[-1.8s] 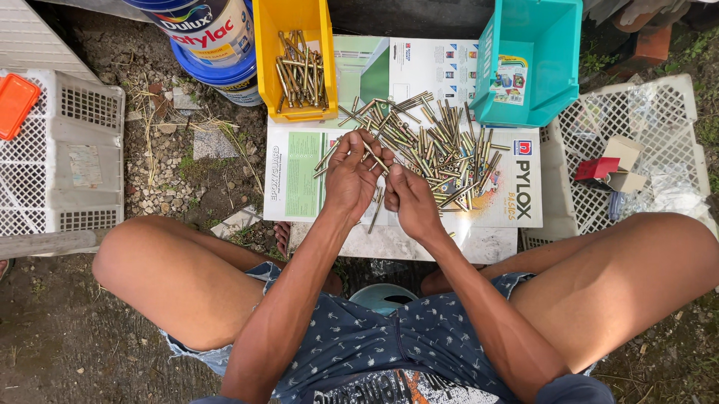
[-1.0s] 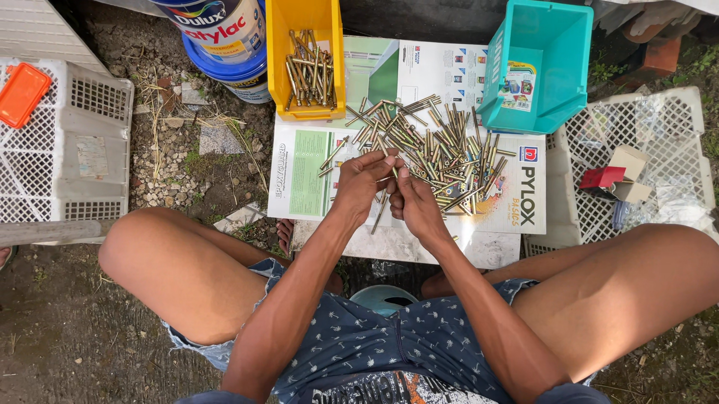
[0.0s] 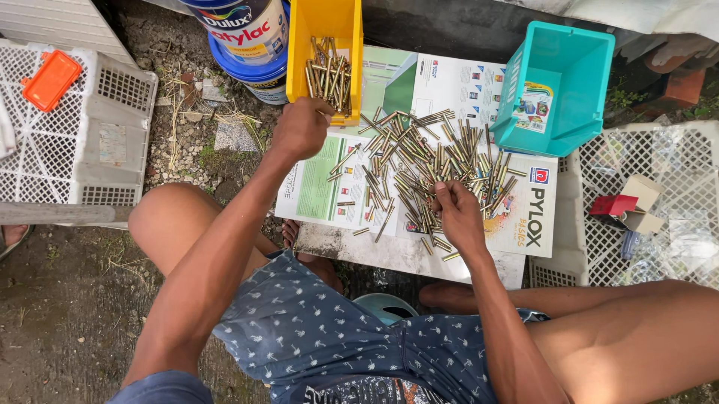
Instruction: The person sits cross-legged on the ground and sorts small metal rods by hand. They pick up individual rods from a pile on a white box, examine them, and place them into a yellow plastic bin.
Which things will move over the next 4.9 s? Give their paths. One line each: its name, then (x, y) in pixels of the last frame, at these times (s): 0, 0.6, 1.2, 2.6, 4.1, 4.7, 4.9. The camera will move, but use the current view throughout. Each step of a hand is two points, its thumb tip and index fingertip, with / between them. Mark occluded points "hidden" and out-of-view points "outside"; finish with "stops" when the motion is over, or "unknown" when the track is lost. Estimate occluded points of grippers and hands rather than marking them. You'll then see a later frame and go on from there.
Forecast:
left hand: (326, 116)/(335, 115) (371, 199)/(362, 189) (363, 191)/(357, 179) (362, 145)/(368, 144) (357, 158)/(361, 151) (360, 164)/(363, 156) (361, 165)/(365, 157)
right hand: (439, 185)/(429, 194) (423, 202)/(421, 206) (398, 202)/(400, 199) (393, 199)/(390, 191) (421, 160)/(415, 154) (386, 194)/(380, 184) (385, 192)/(384, 184)

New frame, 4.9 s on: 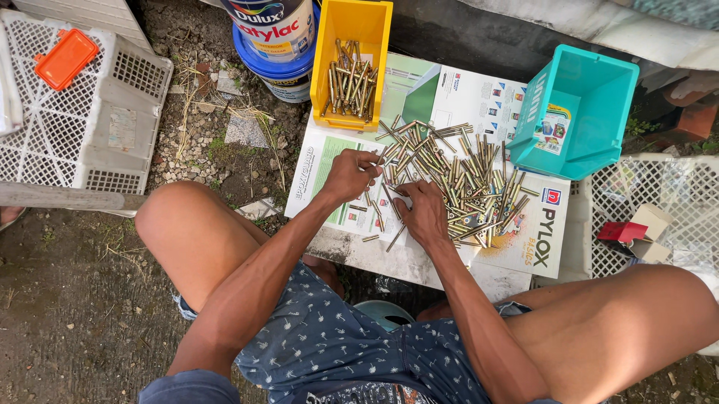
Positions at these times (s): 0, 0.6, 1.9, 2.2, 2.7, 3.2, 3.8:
threaded metal anchor rod: (377, 158) (377, 176) (395, 181) (397, 183) (401, 186) (403, 185) (394, 171)
brass-colored metal sleeve: (400, 191) (424, 171) (411, 176) (409, 179) (417, 182) (416, 183) (403, 164)
left hand: (378, 170)/(382, 163) (388, 178)/(392, 169) (393, 174)/(407, 174) (392, 161)/(405, 165) (394, 160)/(407, 168) (402, 192)/(409, 178) (393, 180)/(397, 168)
right hand: (398, 200)/(398, 191) (430, 169)/(428, 164) (421, 173)/(425, 165) (420, 175)/(422, 171) (402, 183)/(407, 184) (399, 184)/(402, 188) (436, 174)/(431, 172)

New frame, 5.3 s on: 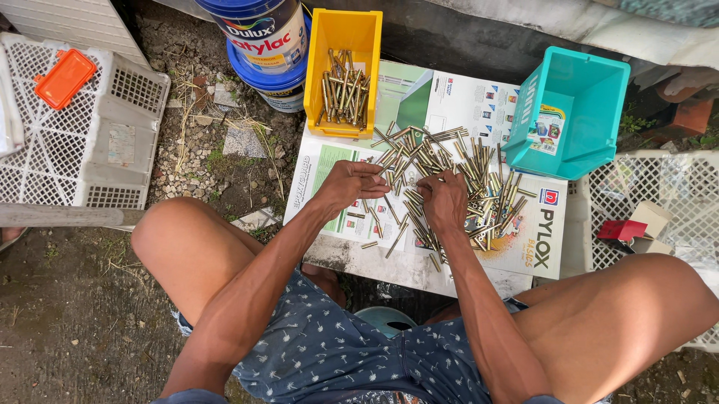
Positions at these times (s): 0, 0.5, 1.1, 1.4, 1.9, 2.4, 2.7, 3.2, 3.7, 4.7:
threaded metal anchor rod: (382, 172) (383, 173) (376, 179) (379, 181) (386, 184) (389, 188) (389, 190) (395, 187) (396, 183) (385, 188)
brass-colored metal sleeve: hidden hidden (420, 173) (418, 174) (419, 178) (412, 183) (399, 187) (403, 185) (404, 181) (394, 185)
left hand: (381, 180)/(382, 172) (380, 181)/(383, 172) (374, 182)/(381, 175) (379, 182)/(382, 177) (389, 188)/(393, 185) (391, 189)/(395, 187) (394, 182)/(399, 186) (392, 187)/(394, 188) (391, 185)/(392, 184) (396, 181)/(394, 182)
right hand: (421, 187)/(421, 183) (420, 190)/(425, 188) (425, 183)/(424, 178) (420, 180)/(418, 177) (437, 169)/(432, 167) (431, 168)/(426, 166) (415, 173)/(412, 174) (427, 170)/(425, 168) (420, 175)/(417, 170) (408, 181)/(407, 176)

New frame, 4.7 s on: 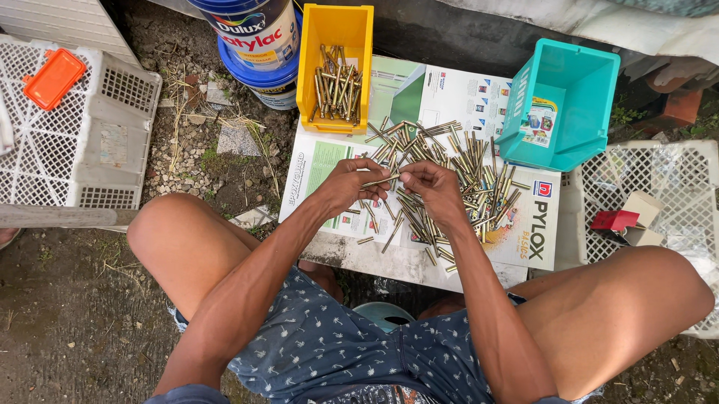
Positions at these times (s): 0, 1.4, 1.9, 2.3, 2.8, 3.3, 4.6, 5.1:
small metal nut: hidden hidden hidden hidden (416, 164) (408, 177) (399, 178) (402, 182)
right hand: (402, 174)/(401, 169) (432, 171)/(429, 166) (442, 174)/(437, 169) (408, 180)/(403, 174) (420, 167)/(418, 160) (411, 175)/(411, 163) (402, 179)/(400, 170) (407, 177)/(409, 167)

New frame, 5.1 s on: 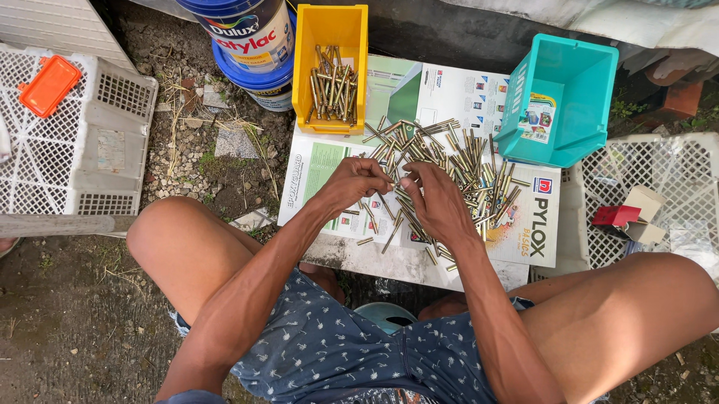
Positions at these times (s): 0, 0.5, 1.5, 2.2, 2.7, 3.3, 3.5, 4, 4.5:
small metal nut: (399, 184) (388, 198) (401, 190) (401, 191) (403, 193) hidden hidden hidden hidden
left hand: (386, 189)/(391, 180) (388, 200)/(387, 199) (373, 151)/(376, 150) (376, 151)/(378, 149) (377, 151)/(380, 149) stops
right hand: (404, 178)/(405, 169) (387, 200)/(389, 219) (389, 198)/(405, 181) (386, 196)/(404, 196) (387, 196)/(404, 192) (399, 186)/(396, 207) (411, 179)/(391, 207) (403, 189)/(399, 214) (409, 178)/(404, 207)

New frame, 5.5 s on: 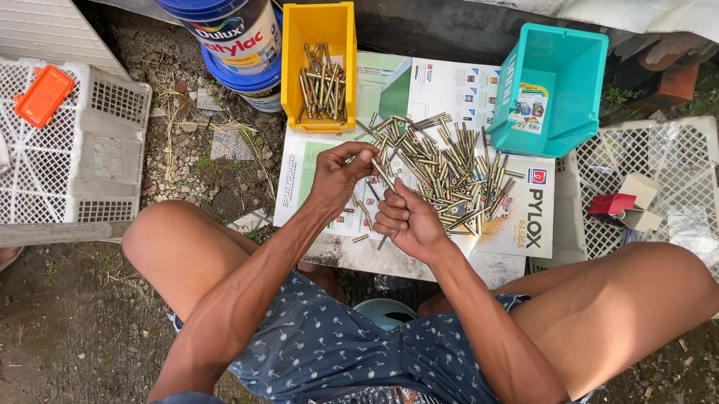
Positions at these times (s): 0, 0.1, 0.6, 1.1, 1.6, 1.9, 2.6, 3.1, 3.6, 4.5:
threaded metal anchor rod: (383, 175) (384, 175) (391, 181) (408, 193) (387, 201) (385, 196) (383, 197) (379, 187) (300, 110) hidden
left hand: (371, 150)/(377, 148) (372, 151)/(378, 149) (382, 157)/(387, 156) (402, 197)/(400, 186) (377, 209)/(377, 217) (369, 199)/(374, 206) (357, 201)/(378, 198) (366, 197)/(377, 186) (278, 110)/(296, 122) (342, 179)/(342, 169)
right hand: (398, 177)/(403, 206) (398, 178)/(404, 207) (405, 186)/(412, 213) (425, 176)/(429, 210) (397, 186)/(404, 221) (394, 181)/(401, 212) (398, 181)/(402, 218) (412, 171)/(398, 209) (414, 189)/(411, 209) (412, 204)/(414, 206)

